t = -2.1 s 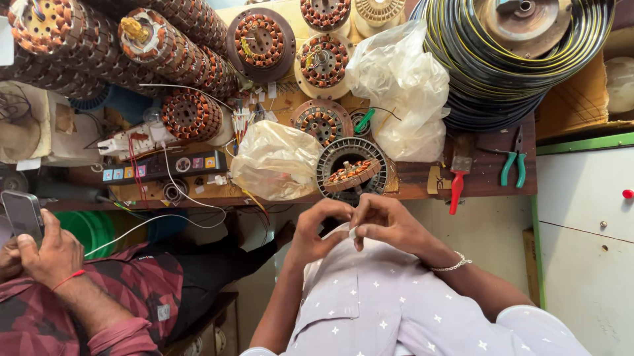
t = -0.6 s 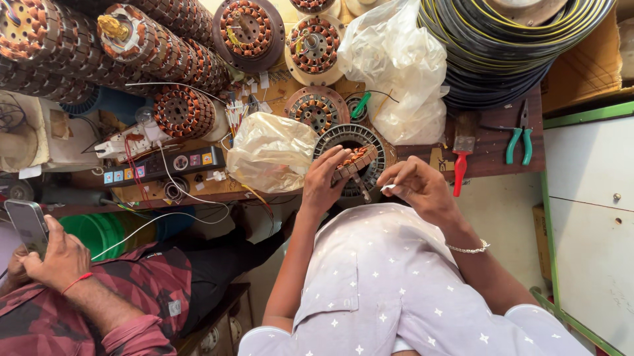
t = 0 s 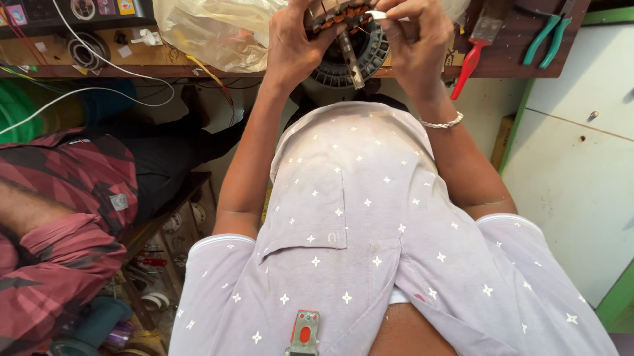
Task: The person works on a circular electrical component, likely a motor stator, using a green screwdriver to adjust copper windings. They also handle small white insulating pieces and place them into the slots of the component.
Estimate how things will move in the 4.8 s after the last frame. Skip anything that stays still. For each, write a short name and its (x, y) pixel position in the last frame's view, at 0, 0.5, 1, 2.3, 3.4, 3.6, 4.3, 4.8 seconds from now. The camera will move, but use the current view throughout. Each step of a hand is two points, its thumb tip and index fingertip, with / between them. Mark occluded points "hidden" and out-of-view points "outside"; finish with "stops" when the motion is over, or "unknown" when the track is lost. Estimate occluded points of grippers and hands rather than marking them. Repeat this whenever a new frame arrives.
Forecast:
copper-wound stator with shaft: (339, 14) (341, 17) (343, 17) (339, 12) (342, 22) (340, 25) (342, 32) (343, 37)
small white insulating piece: (375, 15) (362, 15) (358, 20) (361, 12) (352, 22) (346, 22) hidden hidden
left hand: (342, 25)/outside (349, 25)/(334, 3) (351, 26)/(336, 15) (327, 28)/(324, 5) (349, 32)/(345, 25) (347, 32)/(344, 27) unknown
right hand: (381, 13)/(393, 13) (373, 13)/(372, 11) (373, 16)/(367, 20) (369, 11)/(370, 4) (362, 24)/(364, 22) (356, 23)/(349, 25) (351, 31)/(336, 31) (347, 29)/(333, 29)

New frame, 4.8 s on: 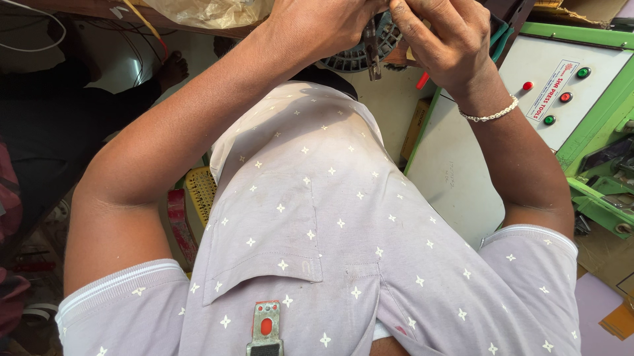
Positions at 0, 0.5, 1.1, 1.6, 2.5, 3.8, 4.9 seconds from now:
copper-wound stator with shaft: (374, 14) (378, 2) outside outside outside (370, 6) (376, 2)
left hand: (375, 3)/(384, 1) (384, 6)/outside (380, 12)/outside (383, 12)/outside (376, 17)/outside unknown
right hand: (403, 7)/(392, 3) (407, 9)/outside (398, 10)/(395, 5) (397, 14)/(394, 4) (400, 15)/outside (383, 32)/outside (378, 27)/outside

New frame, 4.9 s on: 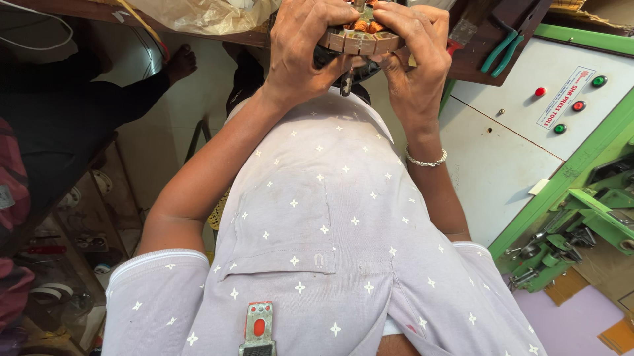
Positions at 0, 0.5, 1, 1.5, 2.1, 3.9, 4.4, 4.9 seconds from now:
copper-wound stator with shaft: (361, 33) (360, 34) (371, 37) (383, 35) (375, 38) (377, 30) (376, 25) (357, 9)
left hand: (367, 57)/(352, 17) (362, 47)/(351, 23) (358, 68)/(364, 23) (375, 53)/(381, 30) (370, 54)/(372, 33) (367, 46)/(382, 15) (361, 55)/(381, 21) (360, 22)/(356, 8)
right hand: (361, 56)/(377, 12) (361, 57)/(377, 14) (373, 65)/(391, 14) (376, 42)/(401, 15) (370, 49)/(395, 16) (393, 55)/(391, 46) unknown

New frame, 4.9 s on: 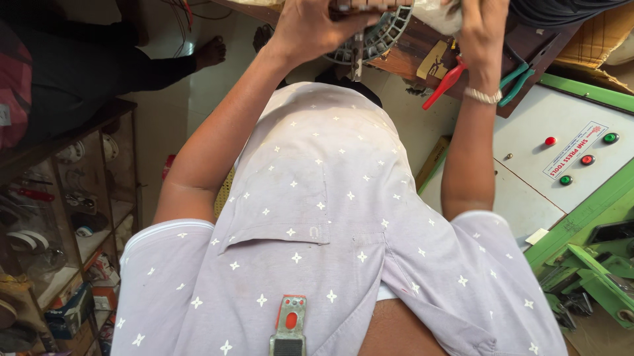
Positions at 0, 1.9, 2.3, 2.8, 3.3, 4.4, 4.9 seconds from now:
copper-wound stator with shaft: (369, 4) (377, 25) (362, 28) (360, 29) (356, 26) (350, 15) (356, 10)
green screwdriver: hidden (420, 68) (377, 75) (369, 74) (368, 74) (378, 57) (439, 78)
left hand: (370, 17)/(368, 4) (370, 42)/(373, 12) (368, 52)/(366, 13) (371, 61)/(368, 18) (367, 56)/(365, 20) (366, 38)/(357, 1) (360, 42)/outside
right hand: outside (400, 63)/(402, 44) (380, 84)/(368, 74) (368, 79)/(356, 84) (368, 74)/(361, 64) (368, 66)/(379, 46) (424, 75)/(455, 42)

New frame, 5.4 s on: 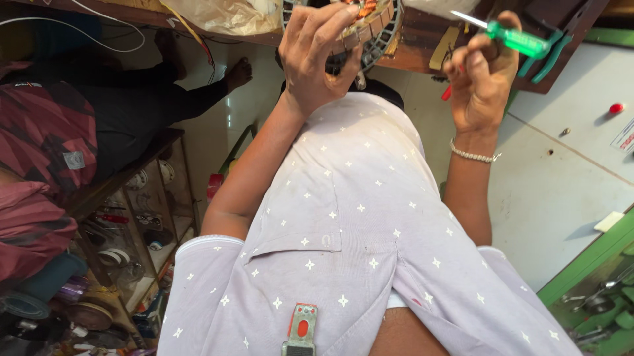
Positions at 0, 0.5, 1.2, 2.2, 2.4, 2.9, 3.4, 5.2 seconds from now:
copper-wound stator with shaft: (357, 22) (351, 21) (343, 34) (349, 28) (350, 29) (355, 28) (366, 27) (359, 15)
green screwdriver: (507, 37) (499, 25) outside (408, 33) (404, 34) (391, 26) (441, 48) (436, 7)
left hand: (361, 40)/(352, 11) (358, 40)/(350, 22) (353, 52)/(330, 21) (350, 52)/(350, 19) (351, 51)/(351, 21) (358, 46)/(352, 22) (364, 42)/(353, 16) (356, 34)/(343, 16)
right hand: (476, 50)/(504, 18) (496, 27)/outside outside (391, 31)/(415, 3) (384, 32)/(401, 12) (377, 25)/(393, 11) (423, 58)/(448, 34) (414, 16)/outside

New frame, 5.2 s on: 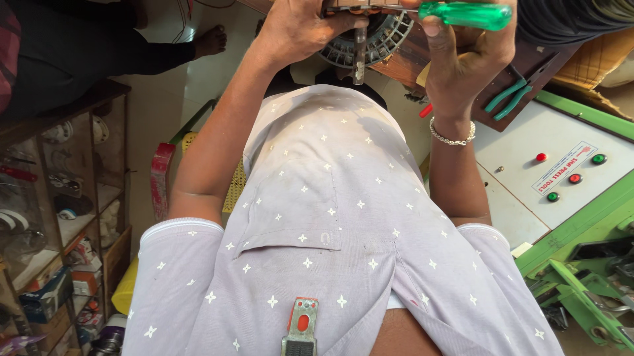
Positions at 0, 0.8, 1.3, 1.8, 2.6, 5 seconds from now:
green screwdriver: (454, 14) (424, 9) (477, 16) (482, 16) (498, 11) hidden
left hand: (361, 24)/(352, 1) (363, 22)/(358, 1) (366, 19)/(354, 2) (361, 21)/outside (361, 22)/outside unknown
right hand: (433, 17)/outside (402, 11)/outside (454, 21)/outside (467, 22)/(471, 2) (469, 8)/outside (429, 67)/(422, 63)

